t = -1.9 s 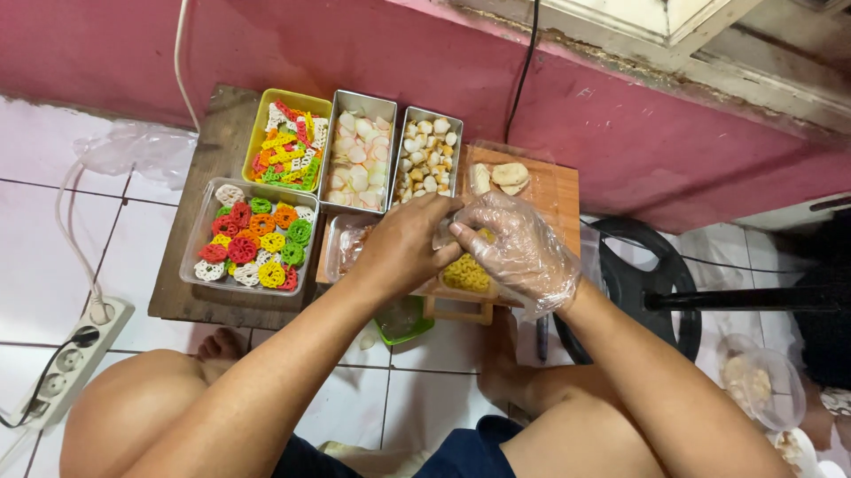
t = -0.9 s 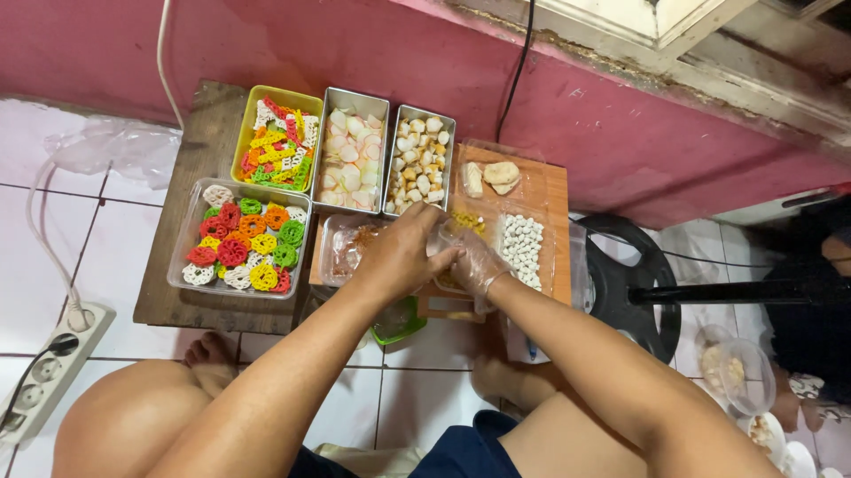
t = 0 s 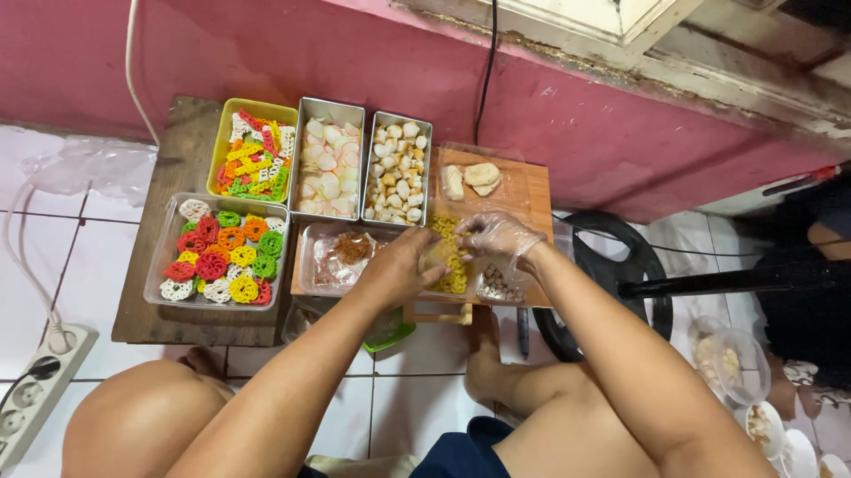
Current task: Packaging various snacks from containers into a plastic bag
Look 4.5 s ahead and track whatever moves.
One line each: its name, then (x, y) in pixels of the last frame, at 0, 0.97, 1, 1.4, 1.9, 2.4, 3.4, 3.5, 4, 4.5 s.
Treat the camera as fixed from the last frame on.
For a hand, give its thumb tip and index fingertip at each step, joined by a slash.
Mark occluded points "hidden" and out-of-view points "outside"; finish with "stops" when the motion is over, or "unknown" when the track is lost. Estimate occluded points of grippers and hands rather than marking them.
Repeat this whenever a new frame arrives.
small clear plastic bag for yellow macaroni: (437, 252) (451, 250) (451, 250) (451, 247) (451, 247) (453, 247) (454, 244) (454, 244) (453, 245) (439, 226)
left hand: (443, 273)/(438, 241) (455, 269)/(451, 240) (455, 269)/(451, 240) (456, 266)/(451, 238) (456, 265)/(452, 235) (456, 265)/(452, 236) (458, 264)/(453, 236) (457, 265)/(453, 236) (458, 267)/(453, 238) (446, 241)/(437, 213)
right hand: (451, 242)/(456, 233) (464, 248)/(460, 235) (465, 247)/(461, 234) (464, 247)/(461, 230) (466, 246)/(461, 232) (463, 232)/(463, 222) (480, 232)/(464, 222) (480, 235)/(462, 222) (474, 239)/(460, 224) (429, 281)/(442, 260)

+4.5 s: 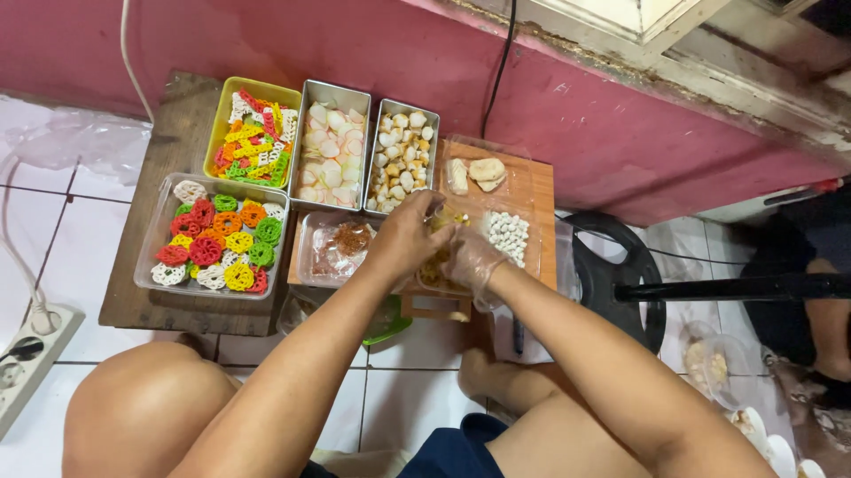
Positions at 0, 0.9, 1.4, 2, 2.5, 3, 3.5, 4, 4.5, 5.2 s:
small clear plastic bag for yellow macaroni: (445, 220) (450, 233) (454, 238) (455, 239) (441, 220) (447, 221) (450, 231) (455, 239) (457, 238) (451, 219)
left hand: (452, 236)/(444, 206) (453, 250)/(445, 220) (457, 256)/(453, 228) (458, 256)/(453, 228) (451, 236)/(441, 208) (452, 240)/(442, 210) (450, 250)/(443, 222) (456, 256)/(452, 227) (461, 254)/(455, 227) (454, 240)/(447, 212)
right hand: (430, 275)/(444, 255) (473, 234)/(464, 219) (469, 237)/(463, 219) (473, 234)/(461, 216) (451, 244)/(446, 232) (442, 254)/(435, 260) (469, 231)/(471, 214) (466, 239)/(459, 223) (463, 229)/(460, 214) (461, 216)/(465, 210)

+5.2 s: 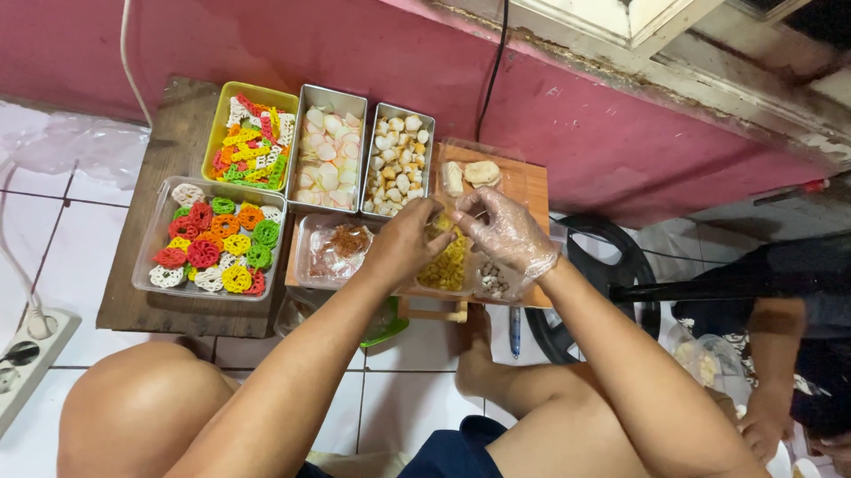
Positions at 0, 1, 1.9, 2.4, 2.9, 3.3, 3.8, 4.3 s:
small clear plastic bag for yellow macaroni: (447, 220) (440, 205) (416, 227) (378, 243) hidden hidden hidden hidden
left hand: (450, 242)/(443, 214) (448, 226)/(445, 194) (416, 221)/(415, 209) (364, 236)/(349, 235) (306, 231)/(272, 211) (289, 259)/(260, 245) (300, 271)/(265, 258) (325, 297)/(309, 277)
right hand: (457, 218)/(461, 212) (460, 201)/(453, 183) (425, 233)/(418, 214) (392, 235)/(408, 217) (335, 291)/(343, 292) (270, 321)/(278, 326) (340, 280)/(329, 285) (409, 381)/(415, 374)

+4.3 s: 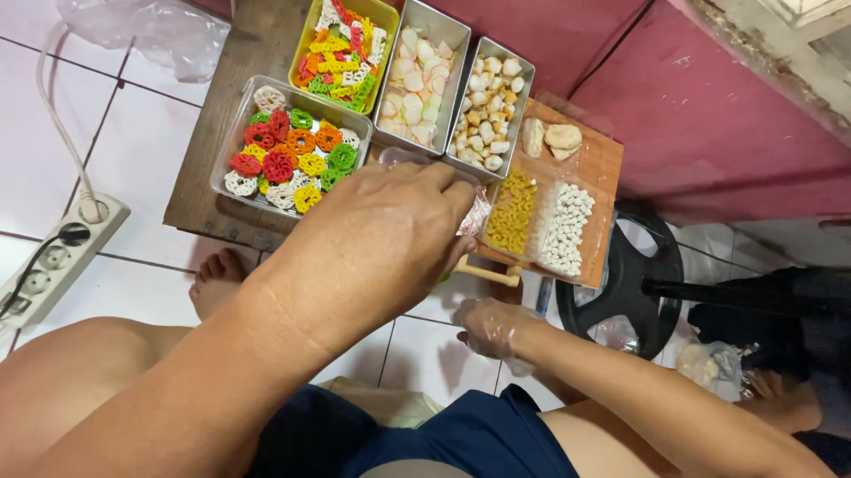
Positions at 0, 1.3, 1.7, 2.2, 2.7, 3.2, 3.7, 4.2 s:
small clear plastic bag for white snacks: hidden hidden (454, 260) (544, 200) (586, 217) (598, 221) (580, 207) (570, 198)
left hand: (467, 243)/(452, 218) (448, 241)/(438, 206) (465, 211)/(435, 193) (536, 204)/(541, 185) (580, 197)/(573, 197) (600, 211)/(593, 206) (574, 234)/(585, 186) (571, 216)/(578, 177)
right hand: (459, 336)/(463, 330) (417, 284)/(412, 282) (466, 259)/(470, 255) (548, 224)/(554, 216) (612, 225)/(608, 217) (609, 222)/(605, 217) (587, 215)/(583, 210) (580, 222)/(583, 204)

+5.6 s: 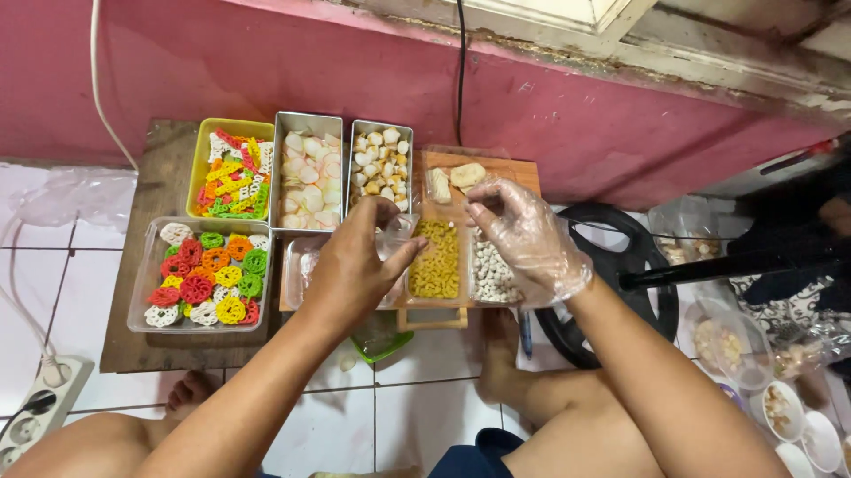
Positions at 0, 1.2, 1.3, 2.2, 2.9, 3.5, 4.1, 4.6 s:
small clear plastic bag for white snacks: (396, 236) (414, 257) (414, 259) (416, 263) (418, 260) stops
pinch of small white snack balls: hidden hidden hidden (500, 250) (452, 251) (442, 248) (439, 247) (429, 249)
left hand: (415, 250)/(394, 217) (432, 278)/(410, 249) (431, 279)/(411, 249) (431, 283)/(414, 254) (422, 282)/(413, 250) (427, 277)/(417, 247) stops
right hand: (471, 206)/(465, 192) (486, 274)/(480, 259) (486, 272)/(481, 259) (501, 265)/(491, 248) (453, 267)/(446, 241) (440, 259)/(428, 238) (438, 258)/(425, 244) (430, 256)/(416, 237)

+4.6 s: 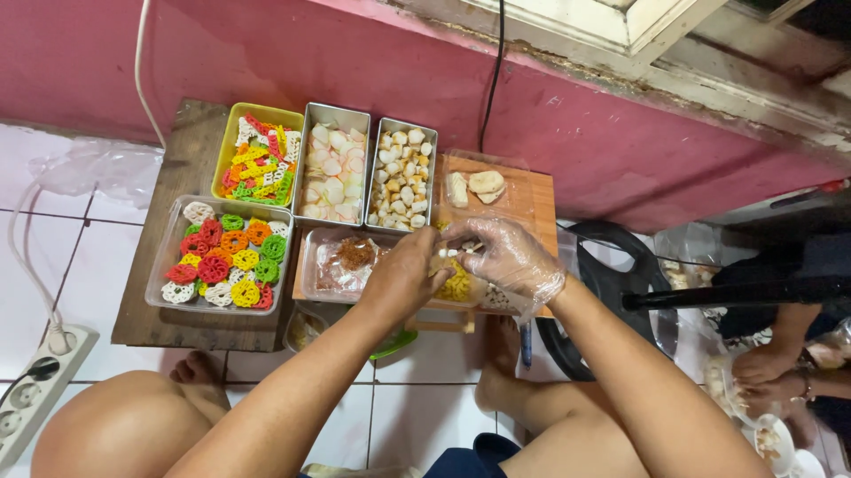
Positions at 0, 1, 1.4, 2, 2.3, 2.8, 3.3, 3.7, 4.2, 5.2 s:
small clear plastic bag for white snacks: (443, 259) (444, 254) (445, 250) (443, 234) (464, 204) (450, 210) (446, 227) (452, 225) (453, 234) (442, 245)
pinch of small white snack balls: (452, 251) hidden hidden hidden (465, 208) (449, 217) (454, 222) (458, 226) (462, 231) hidden
left hand: (446, 278)/(438, 247) (450, 275)/(440, 244) (450, 273)/(440, 240) (444, 249)/(435, 221) (474, 259)/(422, 172) (471, 261)/(437, 188) (451, 250)/(448, 210) (454, 243)/(444, 206) (455, 244)/(443, 213) (451, 266)/(441, 226)
right hand: (452, 259)/(440, 238) (469, 246)/(450, 232) (466, 244)/(448, 229) (443, 236)/(441, 238) (480, 213)/(481, 205) (470, 220)/(465, 215) (452, 229)/(446, 227) (486, 204)/(477, 198) (483, 290)/(483, 260) (504, 265)/(506, 252)

